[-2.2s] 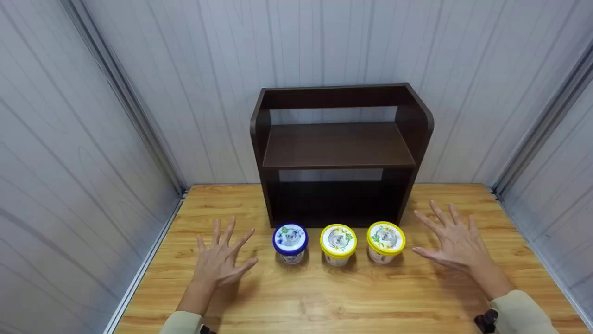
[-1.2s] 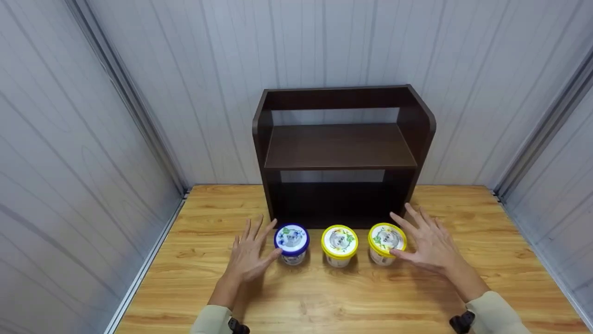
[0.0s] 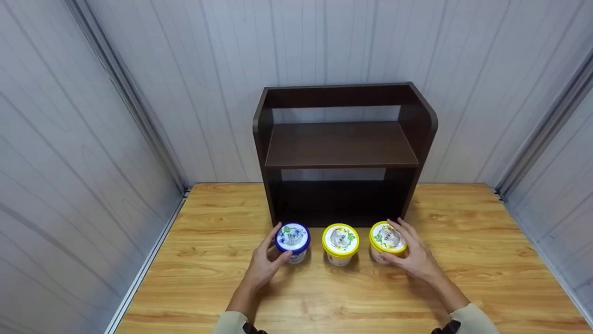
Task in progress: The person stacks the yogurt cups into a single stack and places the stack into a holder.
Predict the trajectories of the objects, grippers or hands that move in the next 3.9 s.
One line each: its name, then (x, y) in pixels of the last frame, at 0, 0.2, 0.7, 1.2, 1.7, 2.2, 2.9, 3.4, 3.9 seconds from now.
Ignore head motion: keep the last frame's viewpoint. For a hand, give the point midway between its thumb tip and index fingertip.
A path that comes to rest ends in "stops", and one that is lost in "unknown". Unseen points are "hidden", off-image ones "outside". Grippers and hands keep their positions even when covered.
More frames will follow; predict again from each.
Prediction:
yogurt cup with yellow lid: (387, 241) (387, 241) (387, 242) (387, 241) (386, 240) (384, 227) (373, 214) (358, 211) (337, 213)
right hand: (382, 237) (381, 238) (381, 238) (382, 238) (380, 237) (379, 224) (367, 211) (352, 207) (333, 210)

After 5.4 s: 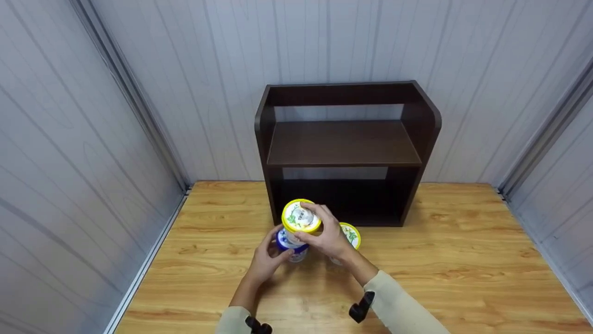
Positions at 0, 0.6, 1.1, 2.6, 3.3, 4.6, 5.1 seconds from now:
right hand: (294, 217) (290, 219) (289, 221) (333, 214) (340, 231) stops

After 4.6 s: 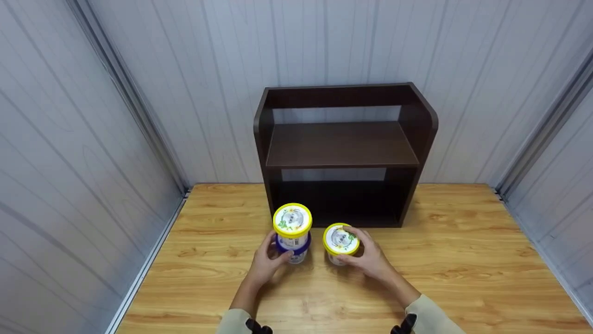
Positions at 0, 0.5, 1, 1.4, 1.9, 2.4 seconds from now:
yogurt cup with yellow lid: (341, 243) (341, 240) (340, 229) (338, 218) (334, 203) (329, 191)
right hand: (338, 241) (338, 237) (338, 226) (335, 215) (331, 200) (325, 187)

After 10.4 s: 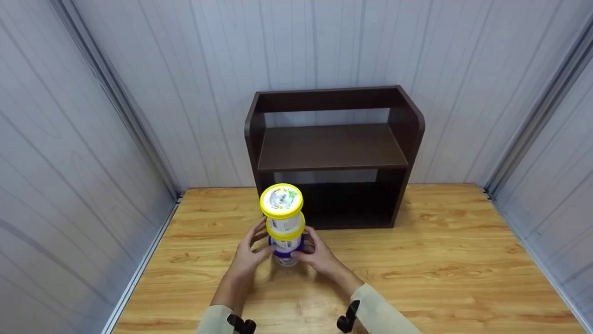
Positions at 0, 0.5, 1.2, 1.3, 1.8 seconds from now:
left hand: (267, 229) (257, 212) (241, 182) (240, 178) (240, 162)

